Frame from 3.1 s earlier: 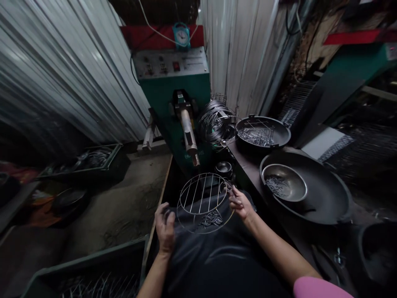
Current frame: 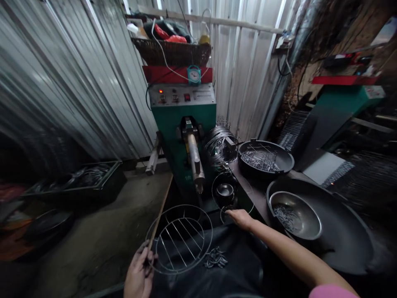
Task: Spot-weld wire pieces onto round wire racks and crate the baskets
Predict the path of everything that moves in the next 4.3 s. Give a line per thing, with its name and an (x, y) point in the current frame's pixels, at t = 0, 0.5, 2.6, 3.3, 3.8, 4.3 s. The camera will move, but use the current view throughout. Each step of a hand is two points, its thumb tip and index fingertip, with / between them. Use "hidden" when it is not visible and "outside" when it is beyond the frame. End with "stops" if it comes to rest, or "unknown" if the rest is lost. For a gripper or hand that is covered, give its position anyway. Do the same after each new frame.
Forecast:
round wire rack: (180, 240) (178, 250) (187, 260) (184, 238) (186, 238) (184, 241)
plain wire ring: (229, 179) (232, 199) (188, 262) (185, 248) (187, 247) (184, 249)
left hand: (150, 249)/(149, 245) (146, 263)/(145, 260) unknown

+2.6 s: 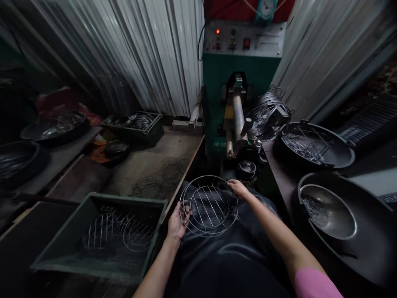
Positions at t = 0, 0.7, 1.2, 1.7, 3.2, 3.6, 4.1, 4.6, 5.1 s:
round wire rack: (209, 206) (213, 189) (216, 189) (211, 191) (224, 193) (226, 188) (235, 176) (236, 166) (236, 165)
plain wire ring: (209, 207) (212, 196) (215, 196) (210, 197) (224, 197) (226, 192) (235, 180) (236, 169) (236, 168)
right hand: (229, 184)/(225, 185) (227, 216)/(224, 208) (238, 200)/(238, 195) (233, 202)/(231, 200) (236, 189)/(241, 191) (238, 185)/(242, 188) (243, 175)/(247, 178) (245, 164)/(248, 167) (244, 160)/(247, 163)

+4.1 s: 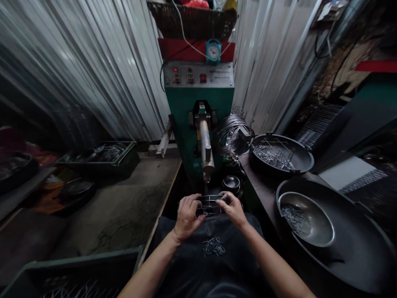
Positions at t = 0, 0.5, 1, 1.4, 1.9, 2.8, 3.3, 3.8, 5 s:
round wire rack: (210, 204) (210, 190) (210, 189) (210, 190) (214, 191) (205, 202) (202, 201) (203, 201) (203, 209)
plain wire ring: (210, 208) (210, 194) (210, 193) (211, 195) (214, 195) (205, 208) (201, 205) (202, 206) (202, 214)
left hand: (202, 212)/(200, 208) (203, 196)/(202, 194) (203, 193)/(201, 191) (204, 193)/(200, 190) (203, 195)/(201, 189) (209, 207)/(202, 205) (208, 205)/(198, 204) (206, 206)/(195, 206) (205, 215)/(194, 214)
right hand: (217, 200)/(222, 203) (218, 187)/(222, 189) (217, 183)/(221, 185) (216, 182)/(220, 184) (224, 183)/(224, 182) (221, 201)/(222, 202) (265, 206)/(261, 203) (285, 205)/(284, 201) (228, 220)/(224, 213)

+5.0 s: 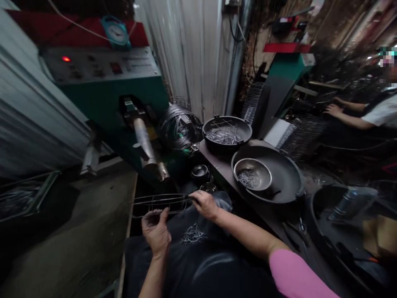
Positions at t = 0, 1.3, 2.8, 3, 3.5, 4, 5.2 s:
round wire rack: (161, 204) (163, 203) (162, 205) (162, 206) (163, 209) (166, 209) (165, 213)
plain wire ring: (161, 209) (164, 208) (162, 211) (162, 212) (163, 214) (166, 215) (166, 217)
small black hand tool: (275, 193) (273, 187) (199, 205) (200, 206) (204, 200) (207, 198) (199, 213)
left hand: (164, 209)/(153, 214) (168, 206)/(156, 211) (150, 213)/(143, 218) (149, 214)/(142, 219) (153, 216)/(146, 220) (158, 216)/(150, 220) (173, 211)/(152, 214)
right hand: (191, 202)/(185, 198) (278, 190)/(276, 189) (196, 207)/(192, 206) (196, 206)/(191, 203) (200, 203)/(197, 200) (201, 201)/(199, 200) (200, 215)/(194, 215)

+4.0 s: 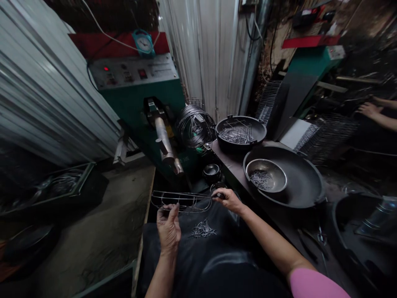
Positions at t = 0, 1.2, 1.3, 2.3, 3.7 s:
round wire rack: (181, 201) (180, 205) (181, 204) (189, 207) (173, 191)
plain wire ring: (181, 206) (180, 209) (181, 208) (189, 212) (174, 195)
small black hand tool: (220, 195) (211, 209) (212, 209) (228, 196) (191, 185)
left hand: (175, 206)/(167, 209) (188, 204)/(169, 204) (190, 204)/(170, 204) (208, 210)/(187, 210) (191, 199)/(180, 197)
right hand: (213, 198)/(212, 196) (211, 211)/(206, 210) (212, 212)/(206, 212) (220, 203)/(221, 197) (185, 188)/(187, 185)

